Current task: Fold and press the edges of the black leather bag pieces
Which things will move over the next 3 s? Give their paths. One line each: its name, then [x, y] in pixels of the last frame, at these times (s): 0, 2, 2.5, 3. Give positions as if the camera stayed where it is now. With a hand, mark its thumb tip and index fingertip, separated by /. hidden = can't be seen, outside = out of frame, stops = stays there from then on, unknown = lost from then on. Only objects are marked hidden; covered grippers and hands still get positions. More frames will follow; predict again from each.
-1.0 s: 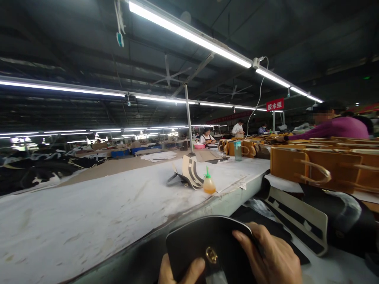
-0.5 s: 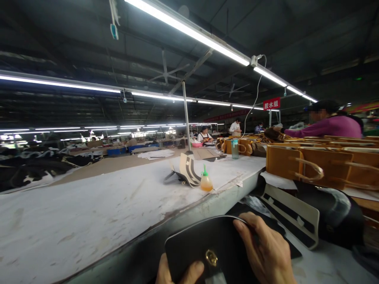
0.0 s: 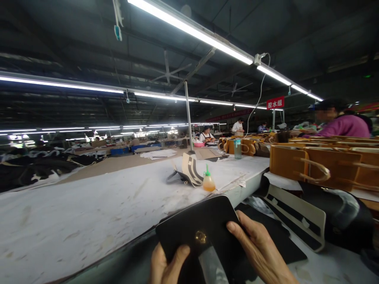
black leather flap with gold clasp: [201, 239] [219, 258] hidden hidden
right hand: [227, 220]/[240, 239] [222, 272]/[218, 248] unknown

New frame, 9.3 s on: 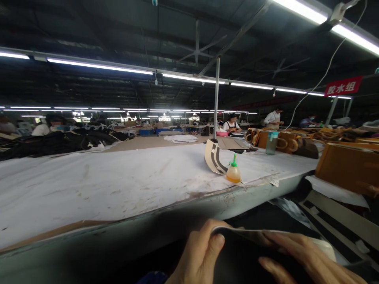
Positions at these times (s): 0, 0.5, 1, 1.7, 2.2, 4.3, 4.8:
plain black leather panel: hidden hidden [257, 274] [253, 266] [256, 268] [256, 244] [257, 244]
beige lining panel with black strips: hidden hidden [283, 230] [286, 223] [303, 229] [260, 204] [264, 201]

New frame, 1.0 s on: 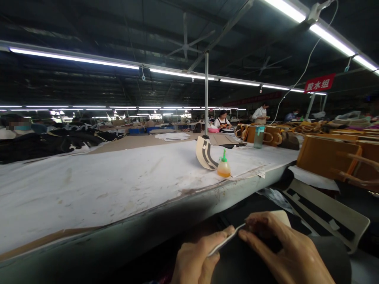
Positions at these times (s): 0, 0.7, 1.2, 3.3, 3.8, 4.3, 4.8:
plain black leather panel: [243, 264] [240, 257] [242, 259] [242, 236] [243, 235] [248, 238] [248, 244]
beige lining panel with black strips: [266, 220] [270, 212] [284, 217] [246, 196] [250, 194] [255, 195] [250, 202]
right hand: [242, 229]/[247, 224] [251, 218]/[239, 213] [253, 218]/[246, 220] unknown

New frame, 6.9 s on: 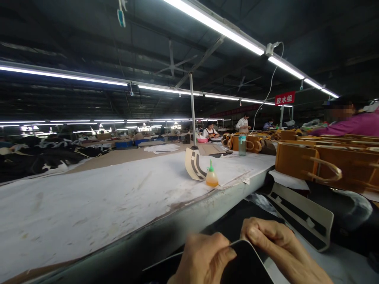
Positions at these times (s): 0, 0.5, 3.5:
plain black leather panel: [240, 270] [199, 253] hidden
beige lining panel with black strips: [238, 242] [200, 222] hidden
plain black leather panel: [246, 213] [246, 213] [252, 230]
left hand: [227, 242]/[224, 263] [156, 205]/[203, 199] unknown
right hand: [244, 221]/[251, 250] [223, 231]/[231, 249] [238, 247]/[233, 233]

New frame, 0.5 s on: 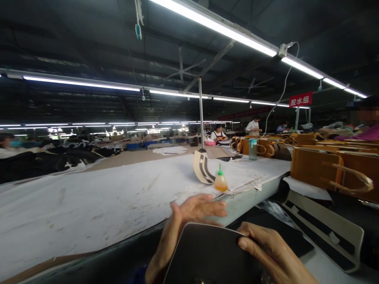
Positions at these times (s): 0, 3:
plain black leather panel: [272, 226] [265, 239]
right hand: [235, 236]/[244, 256] [249, 256]/[243, 241]

